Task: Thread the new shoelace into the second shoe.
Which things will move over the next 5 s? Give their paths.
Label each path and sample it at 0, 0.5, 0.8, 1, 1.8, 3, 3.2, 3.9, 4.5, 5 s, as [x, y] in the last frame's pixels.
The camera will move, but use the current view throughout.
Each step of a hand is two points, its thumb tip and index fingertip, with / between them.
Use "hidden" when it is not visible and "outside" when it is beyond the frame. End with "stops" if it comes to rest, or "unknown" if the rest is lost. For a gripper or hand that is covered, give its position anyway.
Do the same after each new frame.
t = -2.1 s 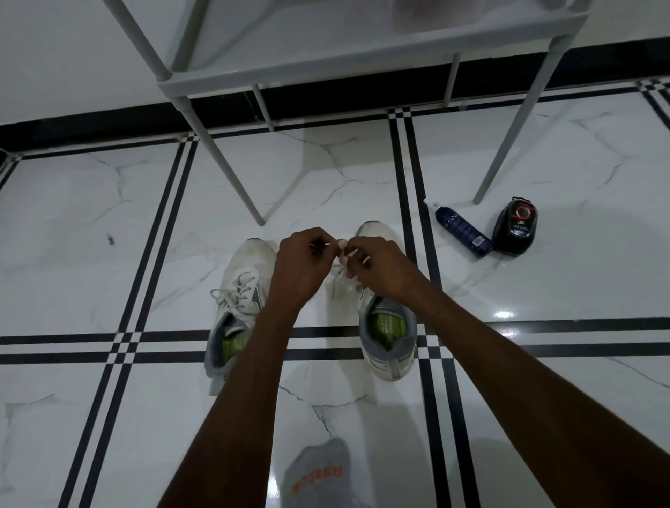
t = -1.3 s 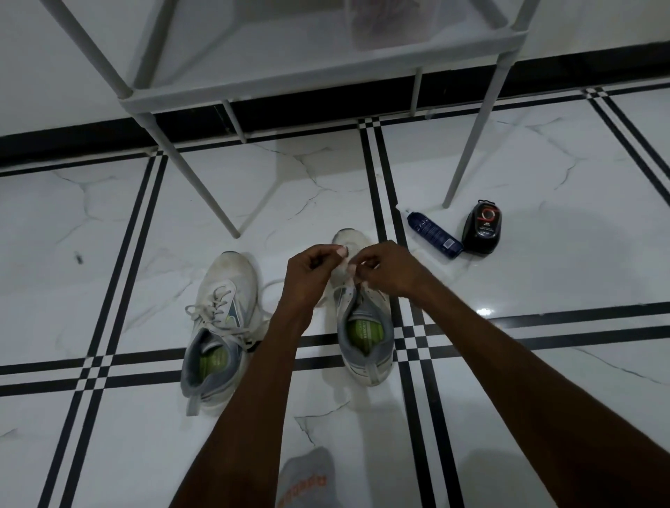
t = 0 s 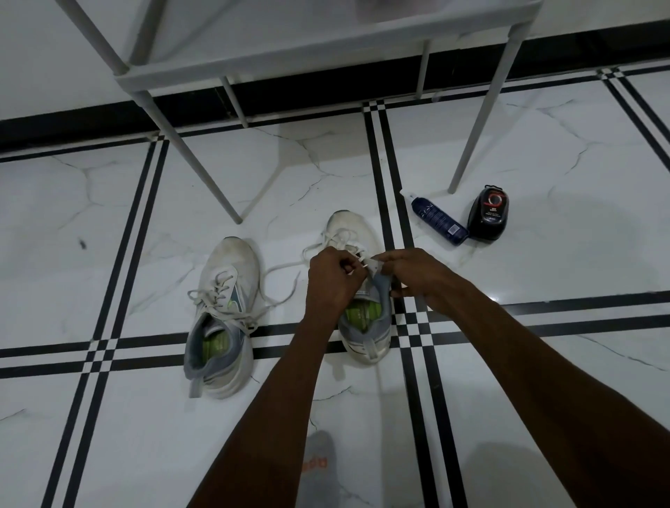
white shoelace: [343, 247] [349, 246] [358, 255] [356, 254] [362, 257] [355, 254] [364, 258] [363, 254] [349, 255] [336, 254]
left hand: [361, 268]/[361, 269] [361, 257]/[353, 268] [363, 268]/[357, 289] [365, 266]/[362, 286] [364, 268]/[361, 283] [340, 218]/[346, 221] [370, 243]/[359, 208] [369, 244]/[369, 234] [355, 275]/[339, 271] [330, 275]/[333, 274]
right hand: [382, 271]/[372, 265] [370, 260]/[371, 268] [465, 220]/[459, 224] [396, 234]/[400, 224] [466, 215]/[469, 210] [382, 217]/[387, 226] [377, 220]/[383, 229] [374, 227]/[379, 232] [369, 237]/[364, 237] [345, 272]/[350, 275]

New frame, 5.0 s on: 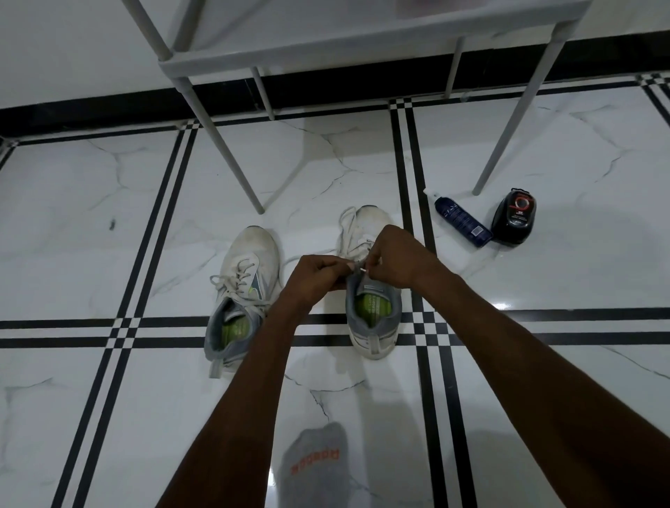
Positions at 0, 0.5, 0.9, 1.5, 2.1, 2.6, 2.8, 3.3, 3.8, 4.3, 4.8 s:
white shoelace: [357, 248] [357, 248] [360, 247] [350, 250] [357, 252] [360, 252] [361, 254] [362, 253] [360, 253] [358, 259] [336, 259]
left hand: [350, 268]/[354, 268] [353, 258]/[358, 265] [359, 260]/[355, 265] [307, 232]/[298, 219] [350, 255]/[341, 242] [361, 257]/[356, 254] [355, 250]/[349, 267] [360, 255]/[355, 266] [351, 265]/[344, 271] [359, 264]/[352, 270] [327, 227]/[331, 253]
right hand: [365, 267]/[370, 270] [369, 269]/[378, 266] [369, 259]/[378, 266] [368, 265]/[381, 274] [365, 265]/[380, 270] [368, 264]/[376, 269] [370, 267]/[372, 271] [383, 267]/[400, 264] [384, 268]/[398, 273] [384, 269]/[395, 272] [350, 244]/[342, 240]

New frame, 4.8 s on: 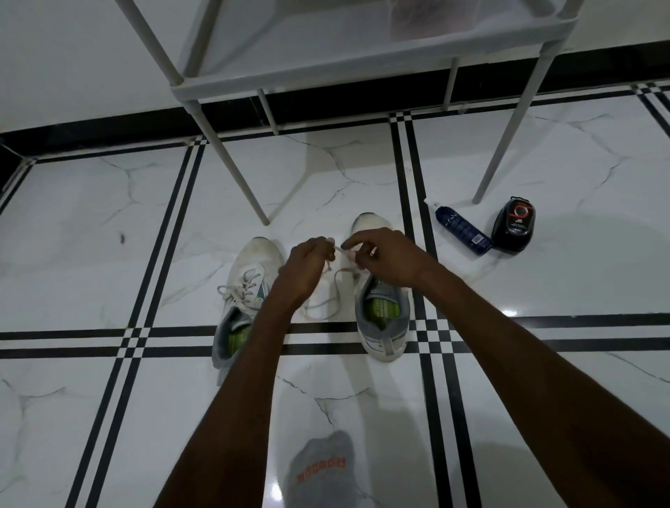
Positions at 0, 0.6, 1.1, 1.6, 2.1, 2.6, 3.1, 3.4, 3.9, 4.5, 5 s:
white shoelace: [339, 268] [337, 267] [343, 265] [342, 266] [362, 257] [369, 253] [377, 256] [379, 257] [370, 252] stops
left hand: [330, 237]/[334, 262] [318, 239]/[318, 265] [313, 233]/[313, 258] [348, 236]/[340, 246] [351, 230]/[350, 230] [373, 267]/[371, 268] [384, 273]/[376, 272] [383, 271]/[376, 271] [381, 272]/[376, 273] [372, 268]/[370, 269] [382, 265]/[373, 277]
right hand: [352, 253]/[345, 249] [347, 245]/[337, 251] [369, 237]/[361, 239] [344, 254]/[340, 259] [382, 287]/[393, 273] [394, 268]/[391, 270] [393, 269]/[392, 273] [395, 270]/[393, 273] [386, 270]/[389, 273] [381, 270]/[384, 270] [389, 266]/[388, 273]

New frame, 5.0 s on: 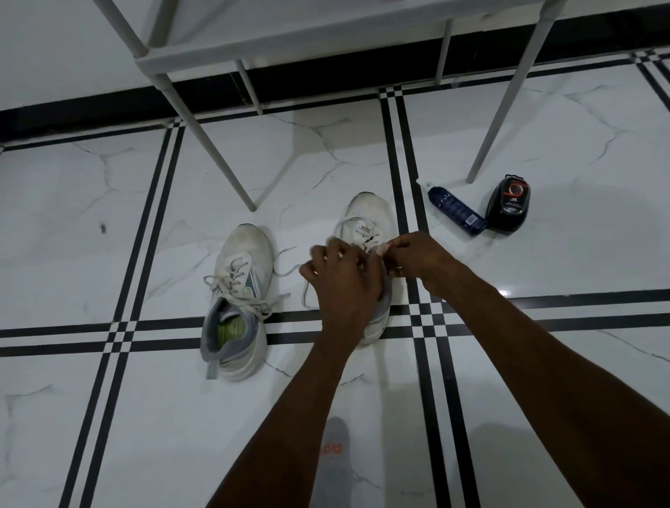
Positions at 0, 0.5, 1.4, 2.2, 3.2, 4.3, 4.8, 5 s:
white shoelace: [361, 236] [365, 238] [370, 237] [365, 239] [382, 245] [350, 242] stops
left hand: [373, 250]/[365, 262] [375, 256]/[372, 274] [377, 256]/[373, 274] [357, 253]/[343, 237] [388, 226]/[386, 220] [351, 268]/[344, 266] [341, 264]/[344, 262] [341, 261]/[342, 262]
right hand: [382, 251]/[380, 258] [387, 245]/[388, 242] [415, 223]/[411, 222] [371, 248]/[381, 255] [394, 216]/[396, 221] [361, 256]/[360, 257] [356, 265]/[359, 269] [352, 264]/[356, 268]

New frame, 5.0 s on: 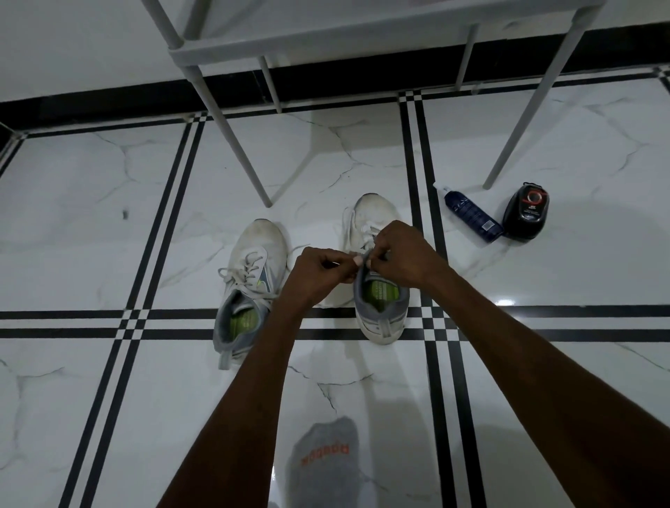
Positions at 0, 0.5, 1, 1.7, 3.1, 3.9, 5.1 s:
white shoelace: [365, 241] [367, 239] [366, 237] [357, 254] [330, 252] [331, 268] [379, 241]
left hand: [356, 259]/[358, 260] [353, 257]/[357, 260] [364, 258]/[358, 255] [290, 253]/[294, 254] [289, 232]/[291, 256] [312, 237]/[315, 258] [368, 234]/[371, 234]
right hand: [367, 263]/[371, 267] [361, 256]/[368, 264] [372, 261]/[377, 268] [379, 262]/[381, 266] [342, 235]/[336, 245] [326, 250]/[320, 251] [395, 271]/[407, 254]

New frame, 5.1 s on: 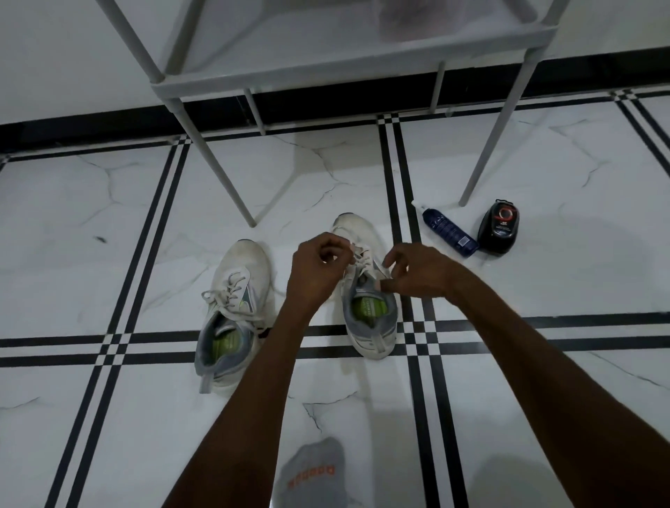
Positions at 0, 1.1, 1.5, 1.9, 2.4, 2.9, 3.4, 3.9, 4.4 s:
left hand: [347, 253]/[350, 253] [368, 274]/[368, 273] [367, 277]/[365, 276] [363, 275]/[363, 273] [378, 281]/[374, 301] [377, 277]/[373, 301] [375, 279]/[373, 301] [375, 280]/[372, 299] [350, 271]/[348, 293]
right hand: [375, 289]/[386, 271] [385, 275]/[380, 270] [379, 270]/[377, 274] [381, 274]/[379, 274] [385, 269]/[377, 275] [386, 273]/[384, 272] [390, 254]/[404, 273] [377, 255]/[385, 285] [377, 254]/[379, 263]

